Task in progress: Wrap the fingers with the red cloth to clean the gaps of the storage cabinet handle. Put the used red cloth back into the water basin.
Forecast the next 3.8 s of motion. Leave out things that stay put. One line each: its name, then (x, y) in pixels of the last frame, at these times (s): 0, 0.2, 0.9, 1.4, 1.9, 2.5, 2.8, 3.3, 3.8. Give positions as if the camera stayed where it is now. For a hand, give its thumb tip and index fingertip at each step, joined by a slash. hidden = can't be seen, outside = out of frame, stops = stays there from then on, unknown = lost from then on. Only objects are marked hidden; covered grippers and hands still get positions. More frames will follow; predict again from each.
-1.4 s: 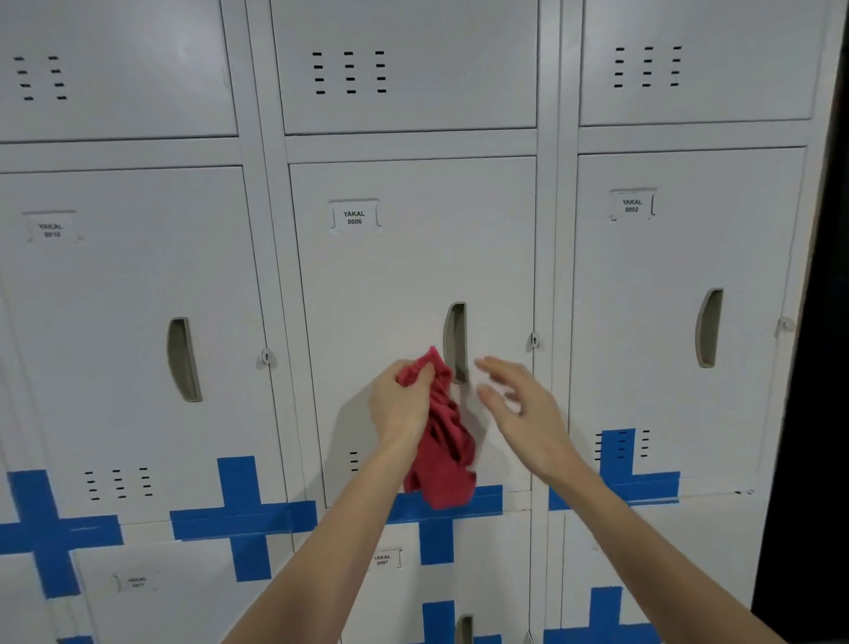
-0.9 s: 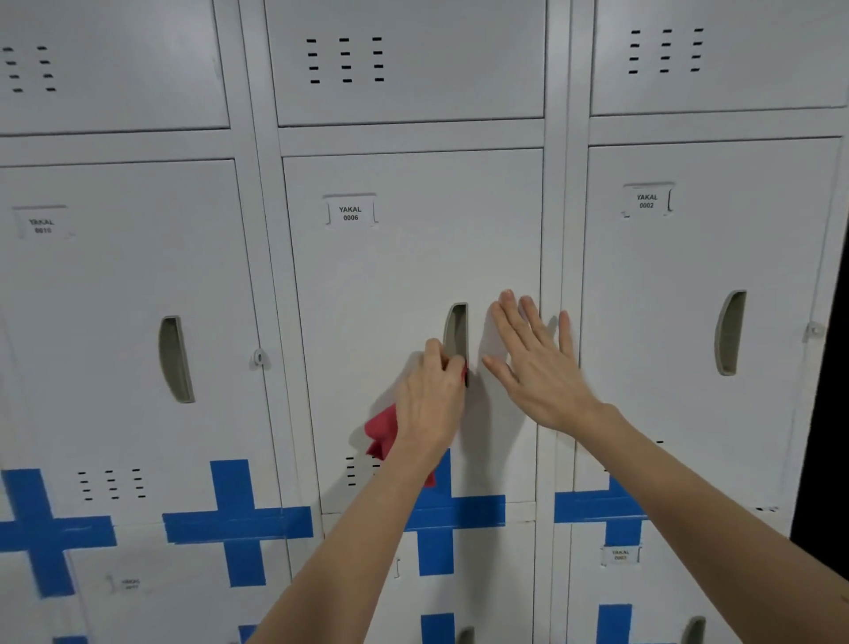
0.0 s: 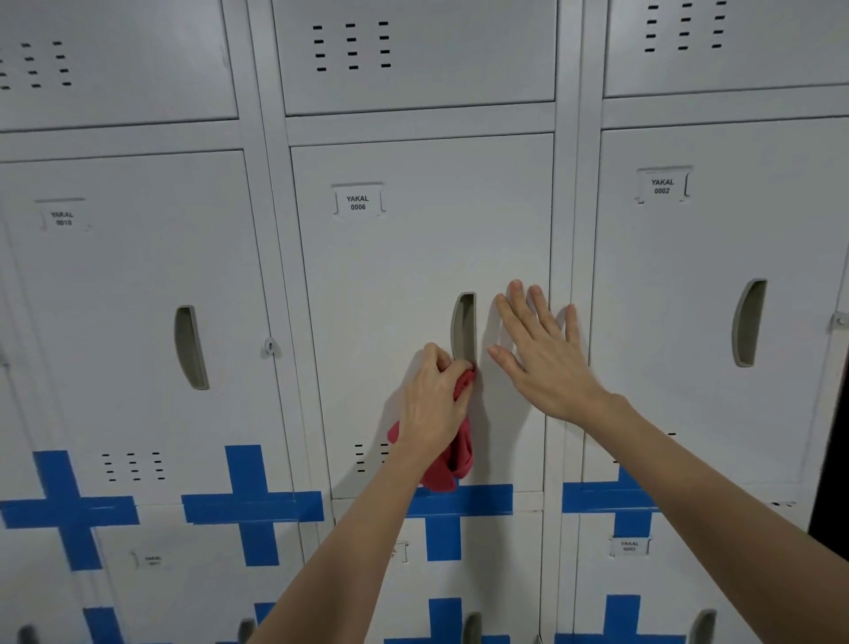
red cloth: (452, 441) (445, 446) (429, 442) (447, 446) (457, 447) (417, 448) (321, 488) outside outside
left hand: (467, 379)/(466, 372) (465, 388)/(465, 373) (442, 388)/(448, 374) (459, 387)/(456, 383) (478, 367)/(458, 379) (404, 362)/(405, 375) (291, 420)/(293, 435) outside outside
right hand: (495, 345)/(504, 291) (496, 344)/(505, 291) (492, 344)/(506, 290) (492, 344)/(506, 292) (498, 342)/(507, 293) (421, 413)/(427, 416) (346, 443)/(323, 456) outside outside

